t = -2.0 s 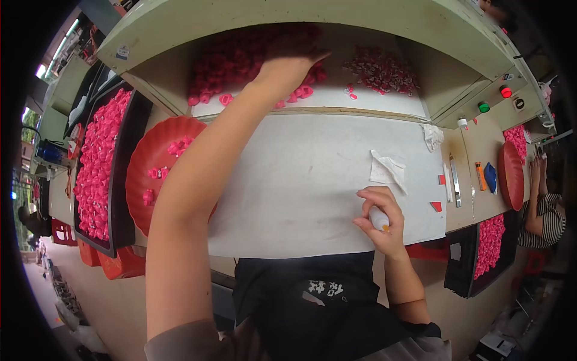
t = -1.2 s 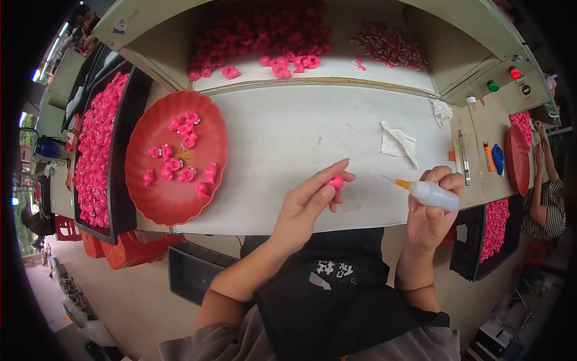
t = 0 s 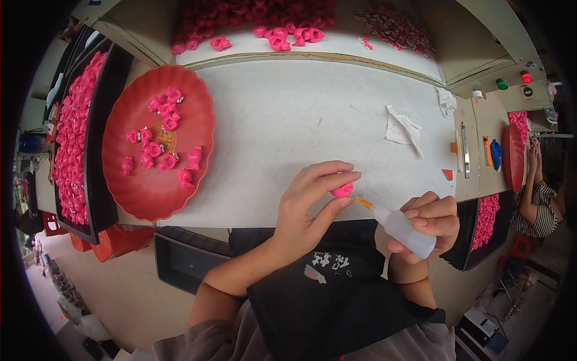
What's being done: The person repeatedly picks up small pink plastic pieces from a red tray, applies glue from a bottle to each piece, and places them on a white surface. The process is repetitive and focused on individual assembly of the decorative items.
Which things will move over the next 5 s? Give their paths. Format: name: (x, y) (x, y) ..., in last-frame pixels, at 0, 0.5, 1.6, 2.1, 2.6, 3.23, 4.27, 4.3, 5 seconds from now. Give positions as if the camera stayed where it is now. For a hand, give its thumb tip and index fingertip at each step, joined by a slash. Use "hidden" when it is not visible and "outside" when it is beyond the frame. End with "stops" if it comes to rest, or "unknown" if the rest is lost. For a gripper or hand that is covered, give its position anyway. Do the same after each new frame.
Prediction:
glue bottle with orange needle tip: (407, 232) (403, 235) (408, 131) (381, 207) (386, 218) (380, 209) (376, 206) stops
pink plastic figure body: (342, 189) (342, 191) (326, 175) (336, 188) (350, 207) (346, 203) (342, 200) (342, 201) (338, 192)
small pink and white eye piece: hidden hidden (367, 131) (342, 184) hidden hidden hidden hidden (344, 183)
left hand: (346, 199)/(353, 175) (347, 202)/(353, 178) (334, 188)/(336, 162) (345, 199)/(347, 177) (357, 212)/(368, 194) (346, 201)/(362, 193) (345, 201)/(358, 191) (345, 201)/(358, 191) (347, 203)/(346, 182)
right hand: (372, 248)/(414, 227) (370, 255)/(410, 229) (366, 136)/(370, 124) (349, 196)/(348, 182) (354, 213)/(347, 190) (355, 206)/(344, 187) (350, 207)/(338, 185) (350, 207)/(338, 185) (344, 198)/(346, 179)

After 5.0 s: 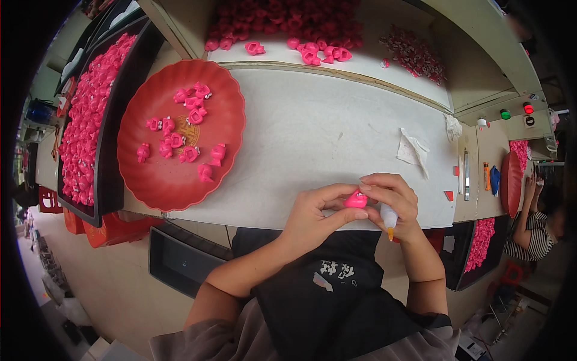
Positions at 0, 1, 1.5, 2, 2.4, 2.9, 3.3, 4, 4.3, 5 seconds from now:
glue bottle with orange needle tip: (389, 216) (409, 190) (414, 185) (427, 190) (444, 202) (412, 243) (404, 240) (402, 242) (406, 236) (395, 62)
pink plastic figure body: (356, 200) hidden hidden (200, 155) stops
pink plastic figure body: hidden hidden hidden (351, 185) (347, 186) (350, 198) (350, 200) (352, 200) (349, 197) (325, 175)
left hand: (361, 212)/(361, 193) (329, 50)/(336, 33) (375, 27)/(372, 20) (338, 177)/(350, 167) (347, 198)/(352, 172) (354, 209)/(358, 186) (352, 212)/(359, 189) (352, 214)/(361, 190) (349, 209)/(358, 187) (329, 187)/(333, 165)
right hand: (358, 208)/(362, 190) (390, 190)/(412, 167) (402, 190)/(410, 164) (424, 197)/(433, 173) (448, 214)/(450, 193) (380, 259)/(420, 241) (373, 253)/(411, 235) (371, 257)/(408, 237) (379, 254)/(412, 230) (384, 66)/(393, 68)

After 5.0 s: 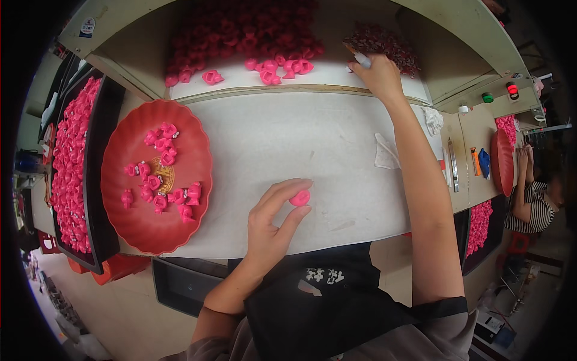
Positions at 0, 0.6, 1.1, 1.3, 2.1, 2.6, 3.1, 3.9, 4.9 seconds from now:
glue bottle with orange needle tip: (362, 60) (377, 89) (285, 148) (262, 138) (367, 237) (368, 245) (367, 249) (359, 244) (350, 233)
pink plastic figure body: (299, 198) (313, 206) (298, 234) (276, 234) (308, 224) (324, 231) (333, 242) (328, 238) (320, 225)
small pink and white eye piece: (350, 69) (317, 114) (317, 114) (253, 152) (328, 217) (332, 220) hidden hidden (329, 219)
left hand: (306, 209)/(306, 187) (319, 218)/(318, 193) (304, 245)/(305, 223) (284, 247)/(283, 224) (315, 237)/(314, 213) (330, 242)/(335, 218) (337, 249)/(348, 231) (329, 240)/(342, 230) (323, 236)/(322, 216)
right hand: (351, 67)/(362, 67) (354, 92)/(353, 90) (271, 158)/(269, 150) (252, 150)/(252, 139) (324, 227)/(325, 220) (331, 237)/(332, 218) (336, 250)/(328, 231) (330, 249)/(321, 229) (319, 230)/(316, 212)

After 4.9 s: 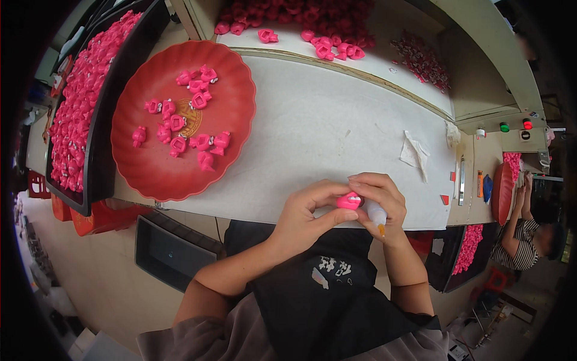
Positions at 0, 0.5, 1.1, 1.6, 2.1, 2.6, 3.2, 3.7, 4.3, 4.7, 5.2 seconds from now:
glue bottle with orange needle tip: (376, 214) (370, 228) (392, 212) (387, 206) (372, 222) (398, 220) (385, 230) (446, 180) (428, 190) (443, 190) (421, 246)
pink plastic figure body: (348, 201) (343, 199) (341, 197) (332, 197) (331, 206) (339, 208) (341, 223) (196, 133) (184, 144) (177, 151) (177, 151)
pink plastic figure body: hidden hidden hidden hidden hidden hidden hidden hidden hidden (365, 109) (356, 197)
white tissue: (415, 153) (415, 153) (415, 153) (350, 190) (339, 188) (356, 199) (363, 228) (418, 165) stops
small pink and white eye piece: (353, 199) (350, 208) (347, 204) (343, 197) (343, 207) (350, 209) hidden hidden hidden hidden hidden
left hand: (349, 212)/(352, 193) (346, 209)/(350, 191) (346, 211)/(345, 190) (341, 211)/(334, 193) (340, 215)/(337, 200) (343, 214)/(347, 205) (344, 210)/(357, 205) (206, 134)/(205, 116) (372, 45)/(376, 42) (383, 120)/(383, 108) (360, 211)/(365, 189)
right hand: (344, 207)/(350, 186) (348, 205)/(352, 194) (368, 196)/(377, 180) (361, 200)/(364, 190) (349, 213)/(353, 204) (362, 215)/(370, 207) (357, 229)/(364, 220) (429, 171)/(440, 164) (422, 198)/(426, 178) (441, 196)/(446, 184) (393, 261)/(429, 239)

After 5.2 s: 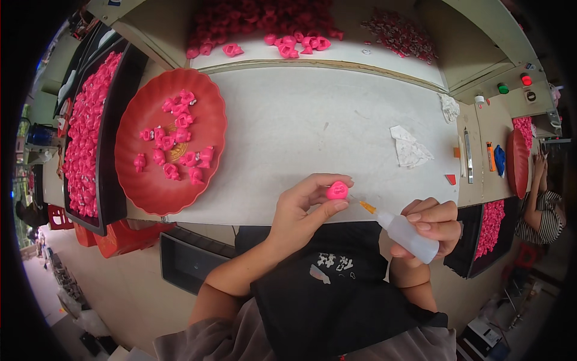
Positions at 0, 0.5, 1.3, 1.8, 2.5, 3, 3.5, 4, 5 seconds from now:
glue bottle with orange needle tip: (409, 236) (396, 236) (394, 235) (431, 102) (409, 81) (408, 182) (386, 218) (387, 225) (368, 218)
pink plastic figure body: (337, 190) (337, 195) (341, 196) (311, 175) (320, 183) (343, 195) (344, 197) (355, 210) (340, 206)
small pink and white eye piece: hidden hidden hidden hidden (374, 84) (374, 175) (350, 194) hidden hidden
left hand: (343, 204)/(347, 180) (344, 208)/(347, 184) (347, 207)/(349, 183) (319, 187)/(319, 165) (326, 196)/(330, 175) (347, 208)/(353, 189) (350, 209)/(353, 192) (357, 218)/(368, 203) (340, 208)/(353, 200)
right hand: (379, 255)/(419, 228) (363, 250)/(402, 230) (365, 251)/(400, 226) (422, 110)/(424, 89) (380, 80)/(374, 76) (377, 175)/(375, 171) (353, 201)/(354, 189) (358, 216)/(354, 196) (344, 214)/(335, 192)

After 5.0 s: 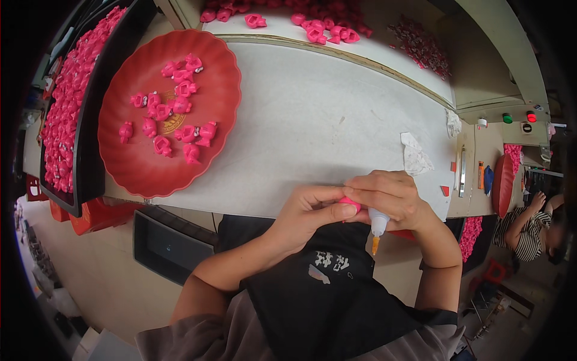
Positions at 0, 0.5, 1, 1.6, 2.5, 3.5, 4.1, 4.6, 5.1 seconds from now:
glue bottle with orange needle tip: (378, 220) (369, 210) (407, 191) (409, 200) (423, 241) (412, 243) (454, 153) (396, 46) (437, 145)
pink plastic figure body: (350, 205) (339, 196) (203, 105) (208, 107) (215, 110) stops
pink plastic figure body: hidden hidden hidden hidden (348, 190) (352, 195) (325, 165) (328, 165) (347, 178)
left hand: (352, 208)/(363, 201) (341, 204)/(350, 193) (208, 119)/(202, 71) (370, 27)/(358, 19) (354, 207)/(356, 180) (352, 209)/(361, 188) (330, 180)/(333, 156) (334, 182)/(338, 160) (349, 193)/(356, 171)
right hand: (351, 214)/(349, 191) (338, 206)/(335, 184) (378, 184)/(389, 162) (384, 192)/(396, 175) (397, 260)/(433, 233) (378, 258)/(417, 237) (443, 155)/(455, 139) (388, 49)/(391, 38) (413, 131)/(416, 122)

